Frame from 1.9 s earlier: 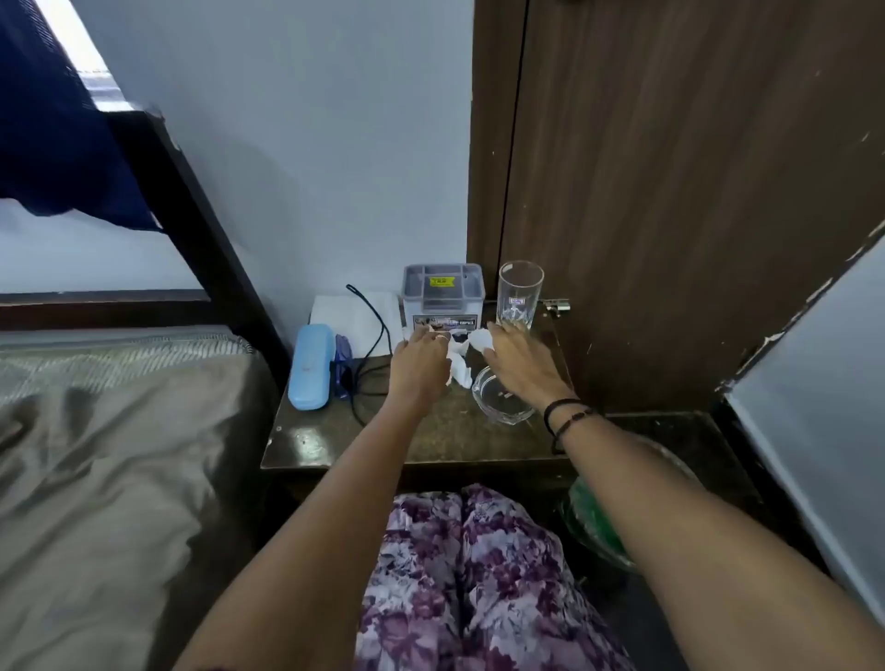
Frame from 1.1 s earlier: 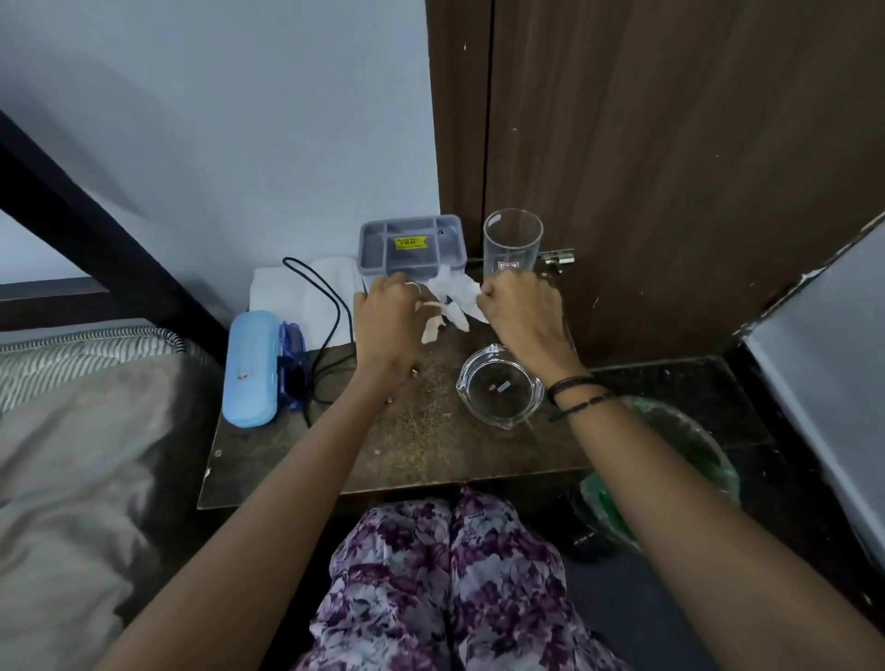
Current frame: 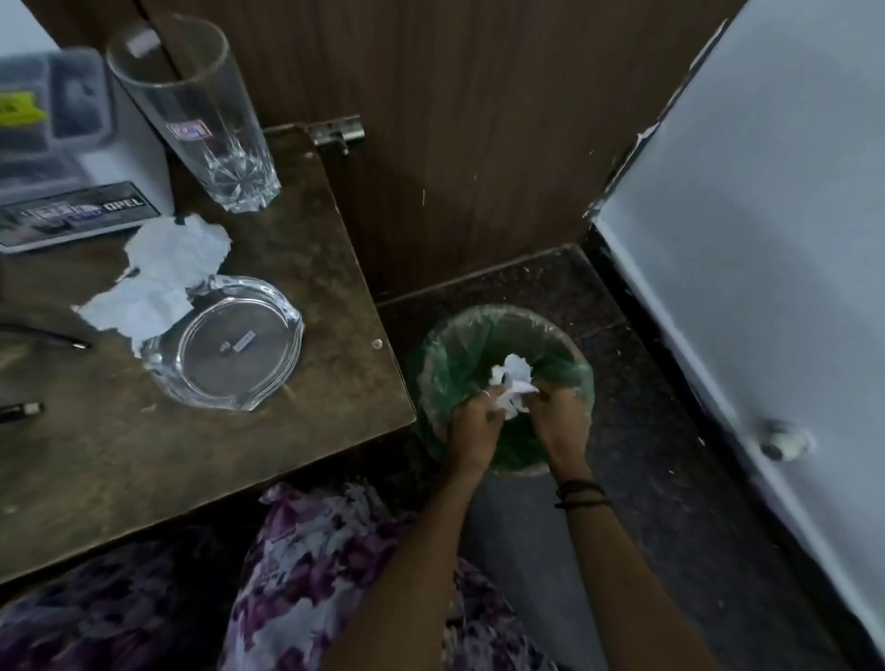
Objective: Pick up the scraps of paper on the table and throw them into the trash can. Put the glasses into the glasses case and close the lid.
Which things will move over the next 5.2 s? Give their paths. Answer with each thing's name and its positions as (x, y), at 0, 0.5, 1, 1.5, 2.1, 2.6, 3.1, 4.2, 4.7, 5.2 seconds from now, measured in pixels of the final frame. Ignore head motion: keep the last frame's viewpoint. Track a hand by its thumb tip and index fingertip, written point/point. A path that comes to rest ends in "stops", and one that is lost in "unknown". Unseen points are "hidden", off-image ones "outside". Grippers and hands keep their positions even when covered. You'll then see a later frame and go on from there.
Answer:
crumpled white paper scrap: (512, 383) hidden hidden hidden (474, 410) stops
torn white paper scrap: (156, 281) (156, 281) (156, 281) (161, 279) (188, 228) (538, 378) (504, 379) hidden hidden hidden
left hand: (497, 409)/(501, 387) (503, 380)/(519, 362) (186, 332)/(208, 283) (113, 301)/(120, 272) (121, 247)/(133, 252) (515, 395)/(518, 408) (500, 422)/(496, 400) outside outside outside
right hand: (526, 391)/(522, 399) (522, 379)/(510, 376) (208, 306)/(197, 296) (173, 251)/(178, 216) (202, 207)/(247, 263) (536, 372)/(544, 409) (524, 407)/(524, 395) outside outside outside

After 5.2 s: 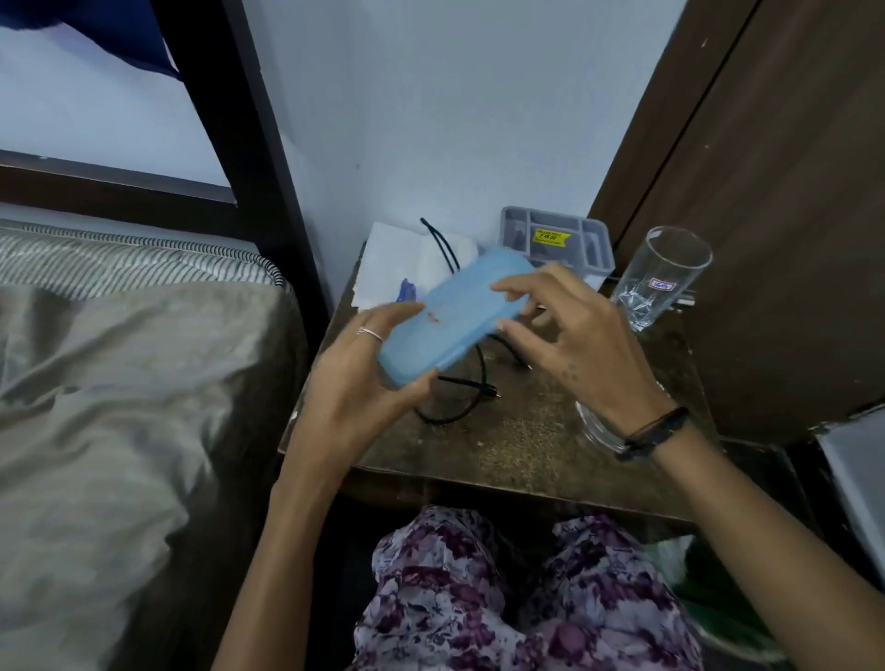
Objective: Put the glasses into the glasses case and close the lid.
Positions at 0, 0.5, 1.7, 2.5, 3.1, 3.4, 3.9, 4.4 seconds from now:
light blue glasses case: (455, 315) (504, 444) (499, 416) (496, 414) (496, 411) (487, 409) stops
blue-framed sunglasses: (407, 292) (407, 292) (407, 292) (396, 333) (451, 253) (559, 335) (524, 418) (489, 420)
left hand: (435, 372)/(424, 304) (486, 473)/(501, 413) (467, 462)/(441, 354) (468, 460)/(437, 349) (466, 458)/(435, 347) (467, 459)/(436, 348) (465, 456)/(432, 348) (473, 462)/(433, 344)
right hand: (503, 318)/(498, 285) (538, 469)/(514, 406) (517, 366)/(504, 364) (416, 317)/(395, 307) (449, 273)/(460, 263) (539, 334)/(541, 344) (523, 398)/(566, 395) (519, 395)/(530, 393)

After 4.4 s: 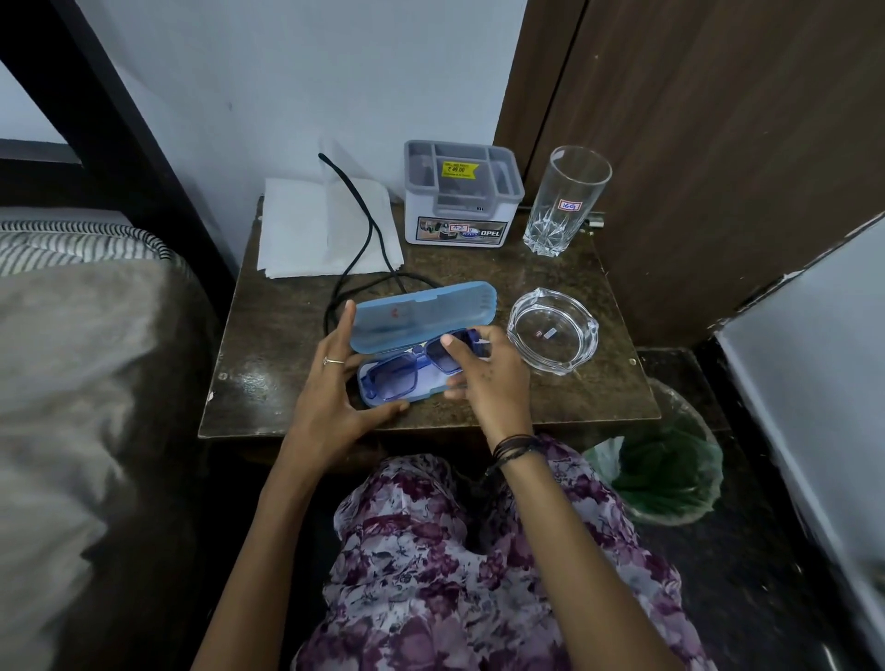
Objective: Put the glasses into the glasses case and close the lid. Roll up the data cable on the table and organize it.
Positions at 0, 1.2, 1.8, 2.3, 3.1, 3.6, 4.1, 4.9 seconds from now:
light blue glasses case: (422, 349) (421, 355) (429, 360) (431, 354) (439, 281) (315, 303) (265, 318) (292, 313)
black data cable: (371, 263) (371, 263) (371, 263) (371, 263) (371, 263) (371, 263) (371, 263) (388, 302)
left hand: (410, 407)/(351, 295) (409, 400)/(358, 297) (403, 396)/(312, 292) (396, 377)/(389, 322) (394, 327)/(380, 275) (297, 329)/(279, 302) (262, 320)/(233, 311) (371, 337)/(380, 339)
right hand: (448, 334)/(459, 331) (438, 370)/(429, 279) (478, 340)/(451, 313) (476, 372)/(459, 313) (473, 283)/(502, 257) (311, 304)/(325, 299) (284, 312)/(301, 313) (407, 322)/(401, 318)

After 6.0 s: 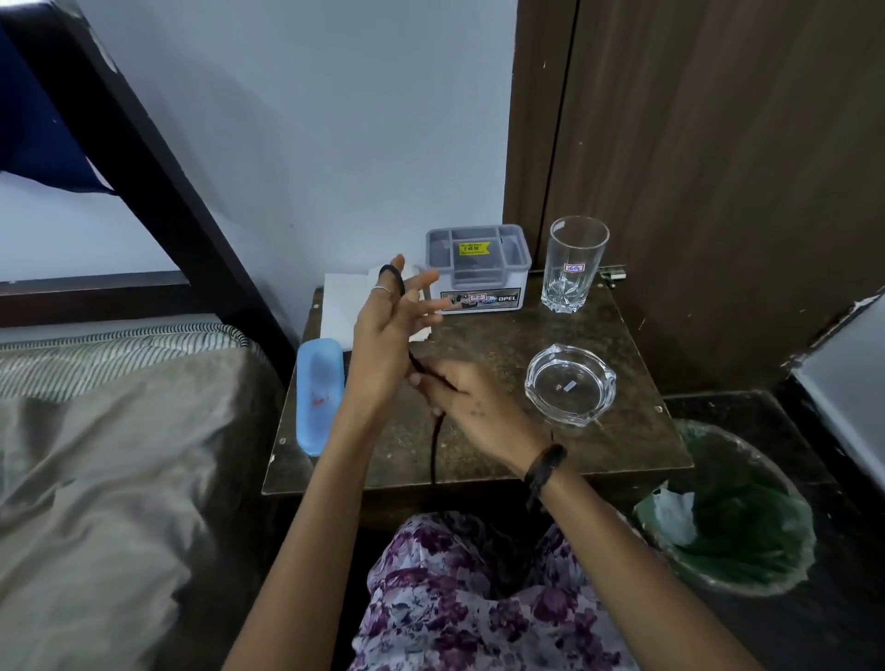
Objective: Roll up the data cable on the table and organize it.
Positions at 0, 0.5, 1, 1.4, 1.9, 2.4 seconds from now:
black data cable: (415, 360) (408, 331) (377, 289) (413, 325) (425, 362) (385, 323)
left hand: (410, 286)/(417, 251) (412, 286)/(428, 342) (402, 294)/(420, 273) (413, 279)/(473, 280) (436, 320)/(474, 379) (412, 315)/(434, 330)
right hand: (409, 375)/(401, 390) (432, 290)/(435, 296) (415, 336)/(410, 355) (448, 303)/(436, 339) (449, 315)/(476, 323) (430, 380)/(427, 389)

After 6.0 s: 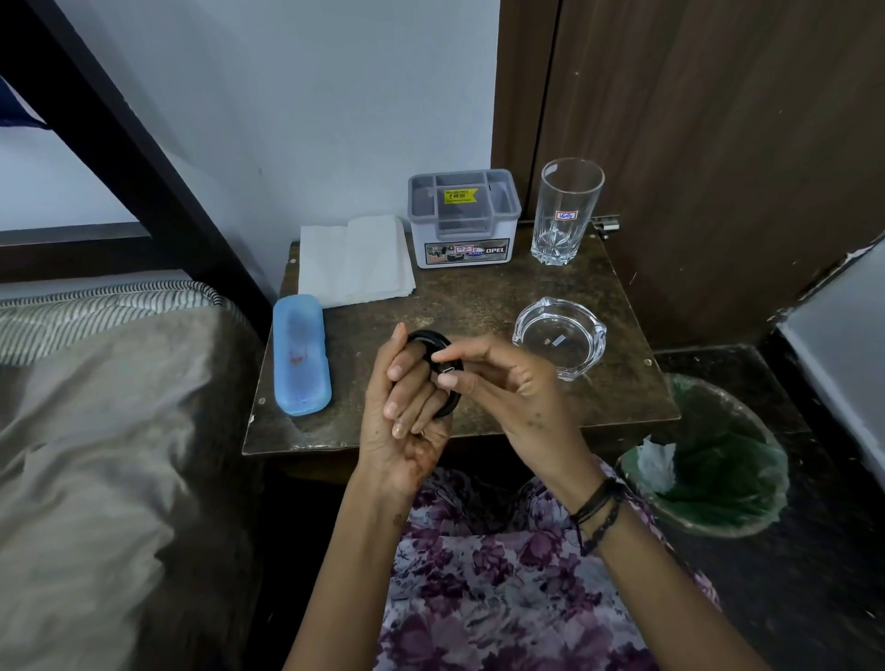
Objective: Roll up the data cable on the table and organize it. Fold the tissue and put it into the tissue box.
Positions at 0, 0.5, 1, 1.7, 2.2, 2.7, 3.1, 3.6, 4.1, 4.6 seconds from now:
black data cable: (434, 369) (451, 387) (459, 392) (443, 380) (442, 373) (423, 366) (433, 366) (400, 346) (379, 322) (379, 321)
right hand: (442, 378)/(432, 359) (515, 333)/(499, 330) (541, 333)/(536, 341) (495, 372)/(488, 358) (471, 393)/(467, 383) (475, 379)/(475, 370) (463, 366)/(461, 363) (418, 339)/(432, 356) (389, 310)/(417, 329) (378, 257)/(398, 250)

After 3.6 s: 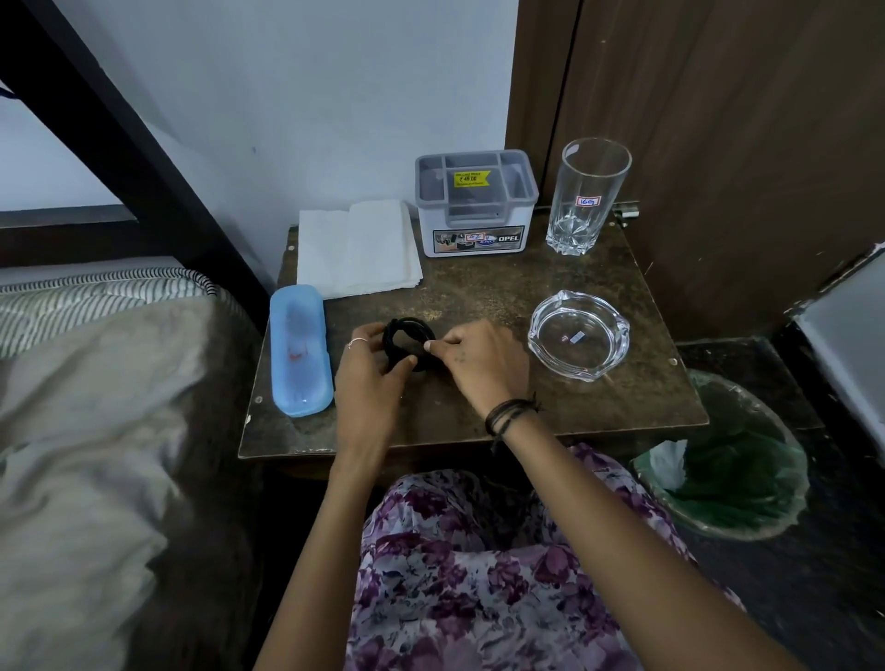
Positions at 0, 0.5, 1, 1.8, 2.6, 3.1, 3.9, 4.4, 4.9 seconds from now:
black data cable: (408, 343) (385, 317) stops
stack of white tissues: (358, 248) (358, 248) (353, 243) (402, 219) (468, 333) (470, 329) (474, 328) (479, 328) (477, 335)
left hand: (412, 353)/(386, 323) (373, 318)/(359, 309) (345, 272)/(302, 267) (389, 231)/(352, 217) (450, 362)/(401, 313) (448, 361)/(420, 317) (463, 349)/(459, 353) (461, 358)/(453, 337) (476, 356)/(469, 345)
right hand: (427, 335)/(441, 353) (395, 303)/(424, 323) (382, 245)/(404, 237) (432, 248)/(468, 186) (484, 361)/(513, 321) (483, 358)/(509, 313) (492, 352)/(508, 326) (495, 359)/(500, 331) (502, 347)/(528, 312)

